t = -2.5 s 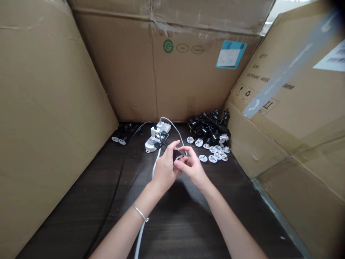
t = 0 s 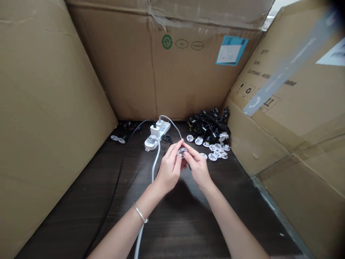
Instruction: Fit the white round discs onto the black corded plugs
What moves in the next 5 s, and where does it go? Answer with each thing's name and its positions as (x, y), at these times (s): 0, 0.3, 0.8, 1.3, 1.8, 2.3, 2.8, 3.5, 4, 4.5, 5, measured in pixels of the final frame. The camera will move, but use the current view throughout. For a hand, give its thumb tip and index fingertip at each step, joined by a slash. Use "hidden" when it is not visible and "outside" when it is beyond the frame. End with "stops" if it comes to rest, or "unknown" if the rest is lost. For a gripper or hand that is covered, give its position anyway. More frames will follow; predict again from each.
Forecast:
black lamp-shaped corded plug: (171, 142) (175, 147) (175, 145) (174, 147) (176, 142) (176, 143) (176, 145) (177, 149) (180, 147) (180, 144) (179, 142)
left hand: (181, 154)/(183, 140) (181, 154)/(177, 137) (179, 151)/(180, 139) (180, 153)/(181, 140) (181, 152)/(181, 140) (181, 153)/(183, 148) (176, 147)/(180, 142) (183, 152)/(186, 146) (180, 153)/(183, 150) (179, 151)/(184, 148) (182, 151)/(186, 144)
right hand: (183, 152)/(179, 142) (188, 149)/(179, 143) (186, 149)/(184, 149) (185, 150)/(185, 151) (186, 150)/(185, 143) (184, 152)/(182, 148) (185, 150)/(182, 145) (182, 153)/(178, 145) (179, 157)/(177, 148) (184, 153)/(179, 144) (186, 151)/(181, 144)

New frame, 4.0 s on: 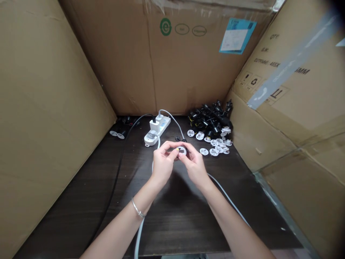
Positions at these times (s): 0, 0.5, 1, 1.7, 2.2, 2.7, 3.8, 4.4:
left hand: (180, 149)/(183, 145) (179, 146)/(185, 143) (182, 146)/(186, 139) (178, 145)/(184, 141) (182, 150)/(187, 141) (187, 153)/(190, 143) (181, 145)/(183, 142) (183, 147)/(183, 147)
right hand: (179, 153)/(177, 144) (185, 148)/(179, 139) (186, 146)/(181, 139) (187, 145)/(181, 142) (188, 147)/(183, 140) (190, 147)/(185, 141) (186, 148)/(187, 137) (187, 146)/(183, 141)

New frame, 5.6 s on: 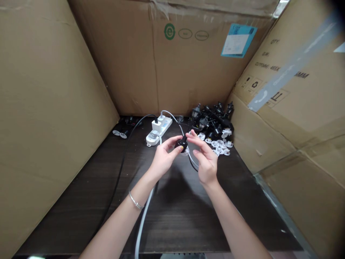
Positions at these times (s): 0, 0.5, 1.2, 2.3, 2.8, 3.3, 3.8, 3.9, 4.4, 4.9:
black lamp-shaped corded plug: (182, 138) (173, 136) (176, 140) (187, 139) (187, 141) hidden hidden hidden hidden hidden
left hand: (184, 147)/(183, 138) (172, 136)/(177, 139) (182, 142)/(182, 149) (181, 146)/(183, 158) (186, 150)/(187, 158) (187, 151)/(185, 161) (186, 149)/(185, 157) (187, 150)/(185, 158) (183, 147)/(182, 156) (186, 151)/(183, 157)
right hand: (195, 150)/(188, 140) (185, 155)/(184, 143) (186, 148)/(191, 144) (185, 147)/(179, 143) (189, 147)/(182, 146) (191, 145)/(183, 143) (189, 146)/(183, 144) (189, 146)/(183, 146) (190, 147)/(184, 142) (190, 143)/(183, 137)

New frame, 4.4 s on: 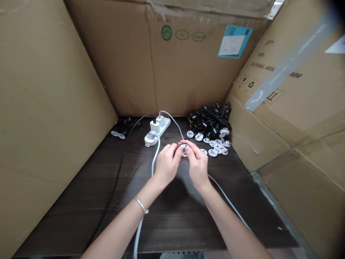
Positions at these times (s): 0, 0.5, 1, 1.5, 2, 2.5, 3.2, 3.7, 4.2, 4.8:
black lamp-shaped corded plug: hidden hidden (182, 139) (179, 149) (177, 151) (178, 150) stops
white round disc: (184, 150) (184, 147) hidden hidden hidden hidden hidden hidden hidden (176, 158)
left hand: (181, 147)/(180, 156) (184, 151)/(181, 157) (176, 156)/(178, 153) (167, 157)/(176, 154) (170, 159)/(176, 155) (177, 162)/(181, 152) (176, 163)/(179, 153) (177, 163)/(176, 155) (177, 163)/(175, 157) (176, 150)/(176, 163)
right hand: (187, 147)/(182, 142) (188, 143)/(181, 137) (186, 146)/(184, 146) (179, 156)/(176, 148) (178, 158)/(173, 152) (177, 158)/(177, 154) (177, 158)/(177, 154) (177, 157)/(178, 155) (176, 160)/(177, 156) (183, 147)/(178, 157)

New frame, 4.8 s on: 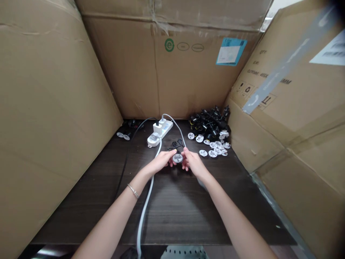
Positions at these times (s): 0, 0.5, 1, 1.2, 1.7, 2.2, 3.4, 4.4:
black lamp-shaped corded plug: (177, 149) (171, 136) (90, 114) (112, 115) (127, 124) (128, 125) stops
white round disc: (177, 158) (181, 153) hidden hidden hidden hidden (124, 131) (124, 131)
black lamp-shaped corded plug: hidden hidden hidden hidden hidden hidden (205, 97) (175, 141)
left hand: (177, 150)/(177, 163) (179, 151)/(176, 151) (110, 131)/(102, 138) (118, 126)/(109, 134) (129, 128)/(120, 131) (132, 125)/(122, 128) (174, 148)/(175, 148) (173, 139)/(178, 136)
right hand: (184, 148)/(179, 157) (192, 143)/(182, 151) (191, 143)/(182, 150) (191, 143)/(181, 151) (191, 143)/(182, 149) (200, 139)/(190, 145) (211, 90)/(207, 95) (202, 143)/(202, 143)

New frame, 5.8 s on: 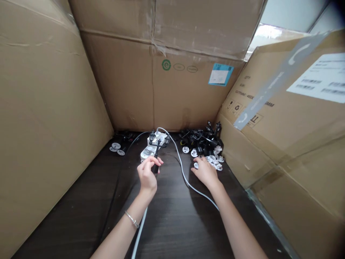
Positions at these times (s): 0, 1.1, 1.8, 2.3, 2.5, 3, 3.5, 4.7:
black lamp-shaped corded plug: (157, 151) (175, 158) (177, 159) (177, 160) (178, 162) (180, 160) (173, 164) (178, 161)
white round disc: (196, 165) hidden hidden hidden hidden hidden (196, 165) (185, 161)
left hand: (154, 162)/(160, 167) (173, 163)/(173, 170) (174, 165)/(174, 172) (175, 167)/(175, 172) (174, 168)/(175, 174) (179, 166)/(179, 172) (175, 159)/(177, 162) (181, 163)/(181, 162)
right hand: (194, 165)/(194, 161) (191, 148)/(190, 145) (189, 151)/(189, 147) (187, 153)/(187, 150) (187, 155)/(185, 152) (190, 150)/(187, 147) (194, 168)/(191, 165) (186, 171)/(185, 174)

